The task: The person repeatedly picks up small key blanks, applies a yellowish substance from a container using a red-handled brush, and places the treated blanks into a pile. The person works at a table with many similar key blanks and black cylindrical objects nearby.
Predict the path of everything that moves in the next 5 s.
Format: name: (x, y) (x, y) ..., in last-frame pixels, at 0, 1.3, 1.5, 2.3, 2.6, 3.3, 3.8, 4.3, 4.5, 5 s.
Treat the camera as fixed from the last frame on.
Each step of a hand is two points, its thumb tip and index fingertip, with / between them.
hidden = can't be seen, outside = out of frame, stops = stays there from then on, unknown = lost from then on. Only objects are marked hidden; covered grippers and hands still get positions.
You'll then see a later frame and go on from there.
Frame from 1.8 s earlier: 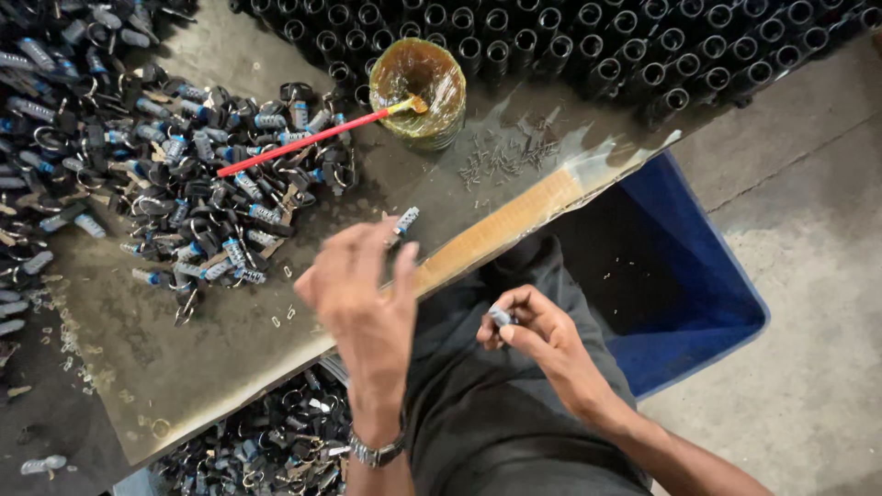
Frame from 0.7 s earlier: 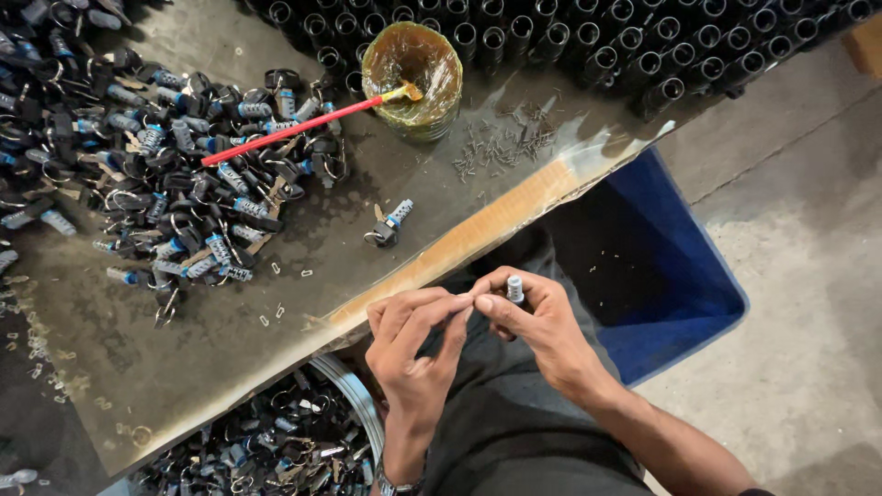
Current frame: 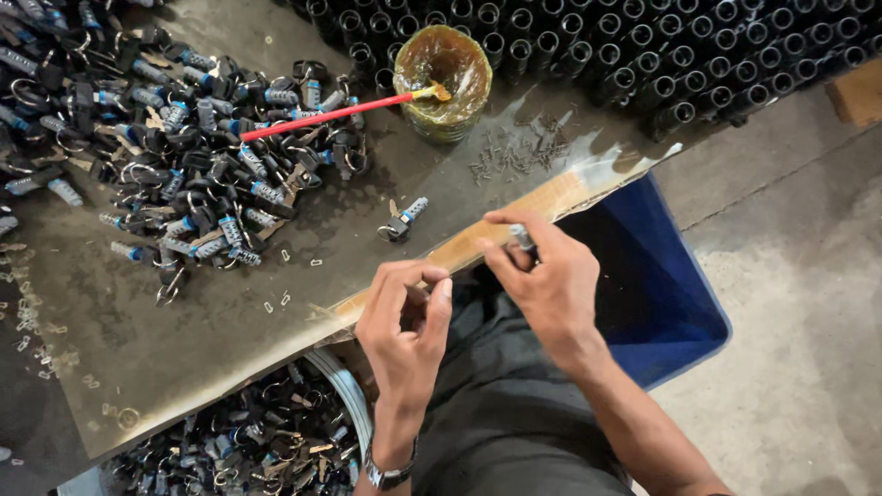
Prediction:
red-handled brush: (345, 113) (345, 113) (345, 113) (309, 120) (289, 143) (342, 323) (342, 326) (346, 318) (343, 323) (339, 322)
silver-blue lock cylinder with black key: (524, 241) (474, 318) (463, 314) (453, 333) (469, 316) (469, 307) (467, 303) (466, 308) stops
left hand: (442, 285)/(434, 281) (455, 323)/(449, 311) (446, 322)/(438, 312) (277, 146)/(266, 118) (262, 138)/(272, 141) (300, 333)/(307, 321) (296, 337)/(307, 327) (302, 329)/(312, 319) stops
right hand: (491, 248)/(499, 223) (475, 335)/(482, 318) (466, 332)/(472, 319) (457, 351)/(458, 328) (476, 333)/(473, 311) (482, 313)/(480, 304) (486, 299)/(475, 320) (483, 310)/(478, 316) (477, 313)/(477, 321) (477, 315)/(476, 317)

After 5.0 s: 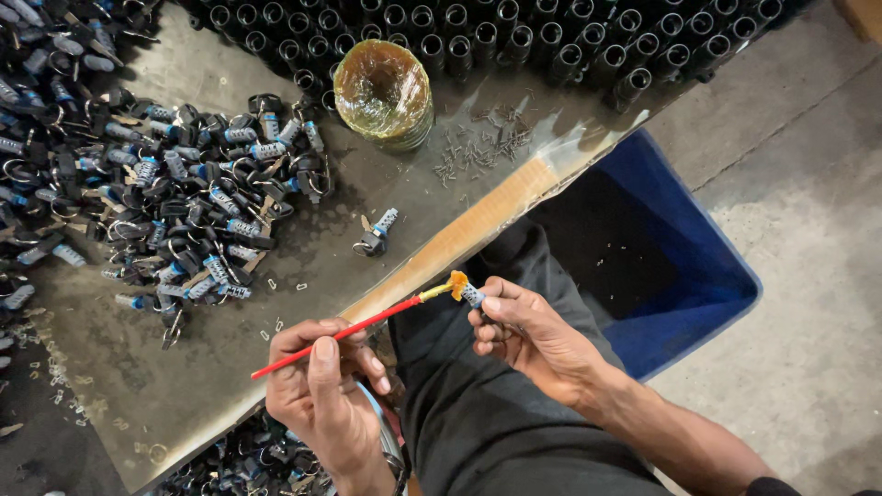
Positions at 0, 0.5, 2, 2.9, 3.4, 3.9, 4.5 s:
red-handled brush: (360, 328) (358, 332) (369, 336) (364, 340) (358, 330) (301, 357) (234, 354)
left hand: (319, 341)/(328, 332) (318, 346)/(328, 336) (333, 349)/(338, 340) (327, 352)/(332, 343) (319, 344)/(328, 335) (258, 382)/(265, 373) (188, 385)/(195, 377)
right hand: (491, 299)/(491, 301) (489, 300)/(492, 301) (490, 304)/(490, 307) (491, 302)/(492, 303) (491, 303)/(489, 302) (492, 300)/(476, 282) (410, 262)/(384, 223)

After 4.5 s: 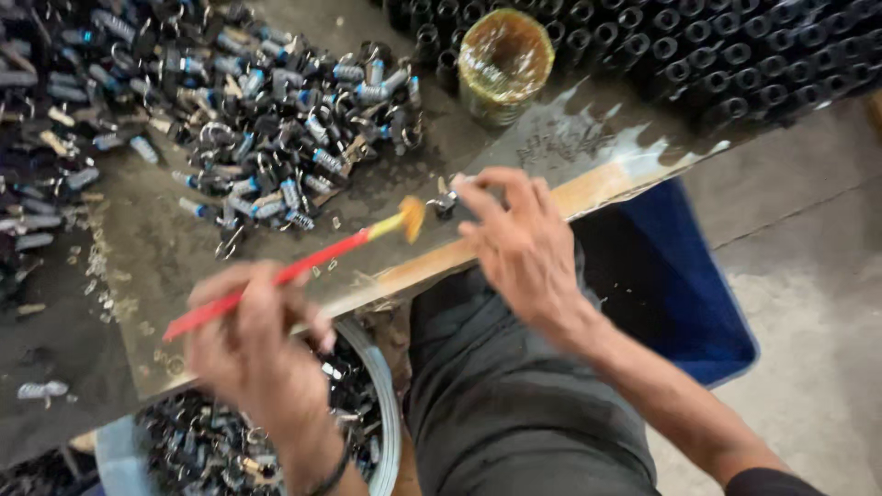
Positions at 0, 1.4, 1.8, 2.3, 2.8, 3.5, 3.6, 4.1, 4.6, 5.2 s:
red-handled brush: (295, 271) (422, 98) stops
silver-blue lock cylinder with black key: (452, 197) (553, 301) (536, 306) (542, 303) (545, 304) (544, 308) (544, 308) (545, 309) (541, 330) (535, 310)
left hand: (259, 282)/(264, 277) (495, 254)/(498, 230) (512, 301)/(514, 285) (522, 310)/(518, 297) (527, 313)/(524, 303) (525, 320)/(524, 311) (524, 320)/(523, 310) (530, 319)/(528, 312) (532, 336)/(529, 303) (416, 151)/(415, 126)
right hand: (470, 231)/(462, 185) (560, 284)/(545, 312) (539, 313)/(529, 300) (536, 316)/(555, 303) (539, 318)/(558, 314) (542, 318)/(557, 316) (544, 321)/(558, 317) (549, 326)/(556, 319) (548, 346)/(553, 338) (543, 322)/(534, 309)

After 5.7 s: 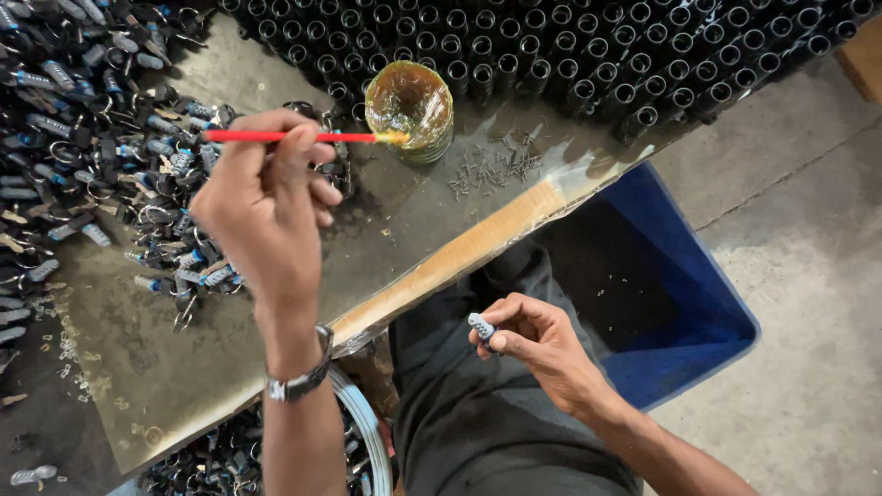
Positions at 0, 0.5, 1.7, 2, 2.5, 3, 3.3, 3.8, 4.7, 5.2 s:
red-handled brush: (309, 136) (330, 328) (303, 143) stops
silver-blue lock cylinder with black key: (485, 331) (485, 309) (453, 327) (317, 412) hidden hidden hidden hidden hidden hidden
silver-blue lock cylinder with black key: hidden hidden hidden hidden hidden hidden hidden (351, 214) (509, 298) (504, 300)
bunch of lock cylinders with keys: hidden hidden (233, 206) (233, 206) (222, 205) (316, 236) (317, 235) (325, 234) stops
left hand: (299, 117)/(305, 118) (294, 329)/(305, 316) (308, 172)/(313, 178) (198, 292)/(192, 280) (314, 246)/(249, 148) (367, 272)/(337, 196) (379, 256)/(339, 198) (357, 225)/(343, 208) (462, 275)/(453, 250) (455, 308)/(449, 291)
right hand: (493, 340)/(488, 327) (498, 309)/(495, 305) (478, 343)/(454, 317) (348, 427)/(328, 401) (377, 418)/(356, 381) (423, 383)/(403, 358) (440, 366)/(422, 341) (460, 333)/(447, 314) (502, 307)/(493, 315) (473, 306)/(469, 305)

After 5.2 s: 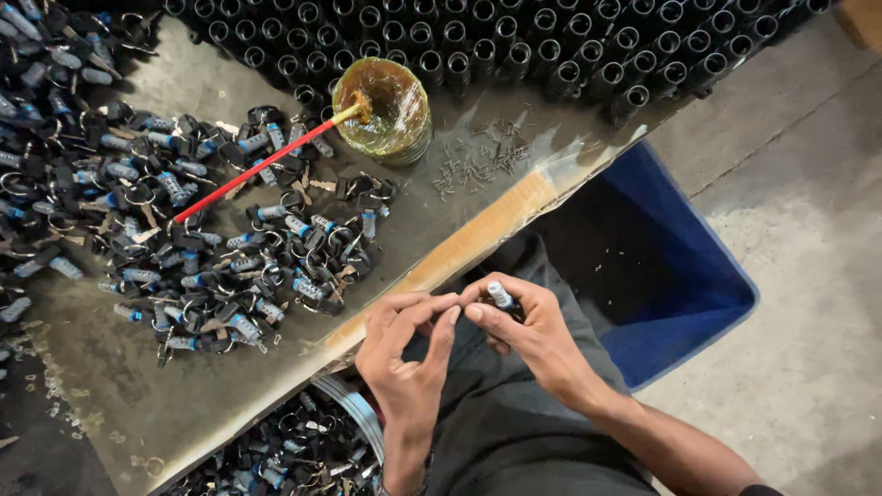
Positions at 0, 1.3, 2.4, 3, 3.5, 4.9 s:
red-handled brush: (271, 161) (271, 161) (271, 161) (271, 161) (264, 146) (355, 299)
silver-blue lock cylinder with black key: (503, 299) (514, 229) (435, 339) (393, 347) (440, 319) (473, 282)
left hand: (453, 314)/(445, 298) (433, 301)/(428, 294) (411, 353)/(397, 344) (356, 352)/(349, 347) (263, 151)/(263, 132) (324, 315)/(325, 302)
right hand: (472, 309)/(467, 306) (481, 231)/(487, 220) (449, 355)/(455, 333) (416, 362)/(422, 339) (441, 338)/(448, 314) (485, 275)/(476, 277)

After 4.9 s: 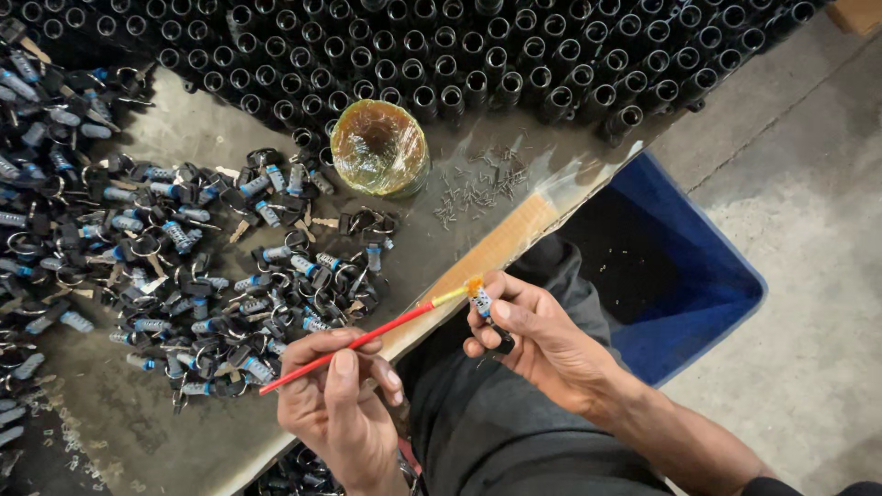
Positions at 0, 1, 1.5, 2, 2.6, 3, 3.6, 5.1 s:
red-handled brush: (371, 336) (372, 328) (358, 313) (278, 202) stops
silver-blue lock cylinder with black key: (487, 309) (484, 302) (481, 293) (460, 377) hidden hidden hidden hidden
silver-blue lock cylinder with black key: hidden hidden hidden hidden (311, 324) (252, 355) (537, 327) (514, 308)
left hand: (340, 354)/(340, 340) (337, 348)/(342, 335) (326, 328)/(330, 316) (241, 308)/(241, 300) (313, 360)/(313, 329) (265, 358)/(247, 337) (481, 299)/(454, 256) (449, 314)/(447, 311)
right hand: (498, 302)/(488, 302) (493, 298)/(489, 297) (494, 292)/(488, 288) (478, 379)/(458, 366) outside (415, 393)/(406, 376) (532, 335)/(509, 321) (485, 300)/(495, 292)

